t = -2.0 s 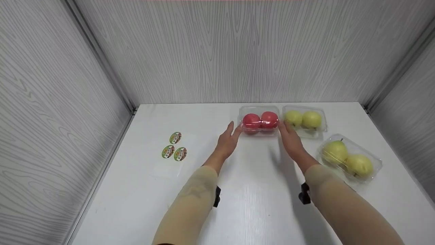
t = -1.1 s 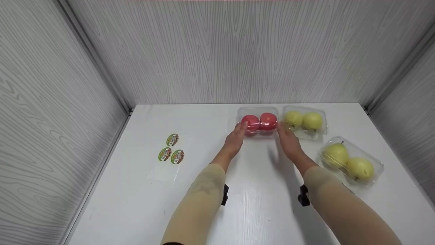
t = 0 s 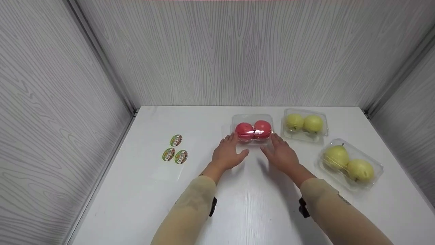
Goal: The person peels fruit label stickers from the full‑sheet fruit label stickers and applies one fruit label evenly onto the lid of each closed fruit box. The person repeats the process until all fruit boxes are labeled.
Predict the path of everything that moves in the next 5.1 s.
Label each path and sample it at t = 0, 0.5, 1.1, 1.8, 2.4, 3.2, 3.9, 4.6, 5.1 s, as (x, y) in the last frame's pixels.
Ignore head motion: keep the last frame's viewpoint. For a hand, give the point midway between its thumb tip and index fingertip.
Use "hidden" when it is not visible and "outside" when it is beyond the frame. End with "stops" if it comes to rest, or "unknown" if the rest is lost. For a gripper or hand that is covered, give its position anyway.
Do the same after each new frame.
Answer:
clear plastic box of red fruit: (253, 129) (247, 137) (245, 141) (245, 146) (245, 144) (244, 149) (245, 155) (245, 156) (246, 159)
left hand: (239, 138) (232, 147) (230, 153) (229, 157) (230, 142) (229, 148) (230, 153) (230, 156) (230, 157)
right hand: (264, 138) (262, 146) (262, 152) (261, 155) (257, 142) (256, 149) (257, 154) (257, 157) (258, 158)

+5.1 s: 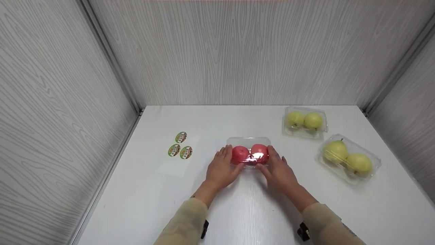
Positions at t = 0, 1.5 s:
left hand: (234, 151) (171, 145)
right hand: (260, 153) (194, 166)

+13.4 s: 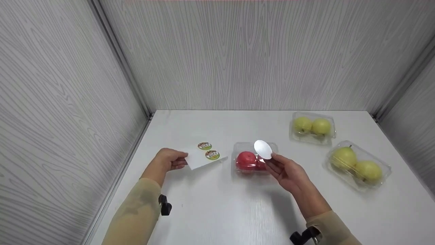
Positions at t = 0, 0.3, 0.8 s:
sticker backing sheet with fruit labels: (207, 152) (201, 158) (196, 160)
left hand: (184, 152) (178, 162) (171, 166)

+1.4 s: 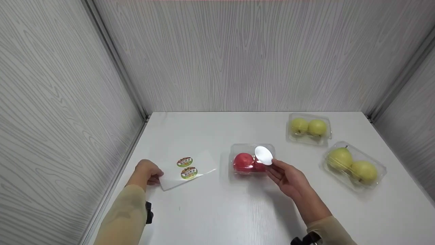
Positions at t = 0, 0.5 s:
left hand: (158, 171) (166, 152)

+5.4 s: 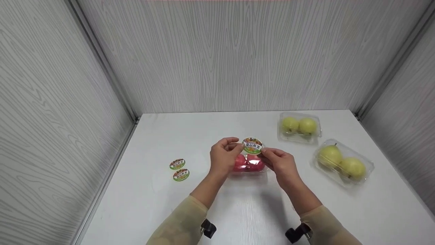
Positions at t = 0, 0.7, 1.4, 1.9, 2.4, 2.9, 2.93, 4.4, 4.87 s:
oval fruit label sticker: (252, 146) (250, 147) (247, 151) stops

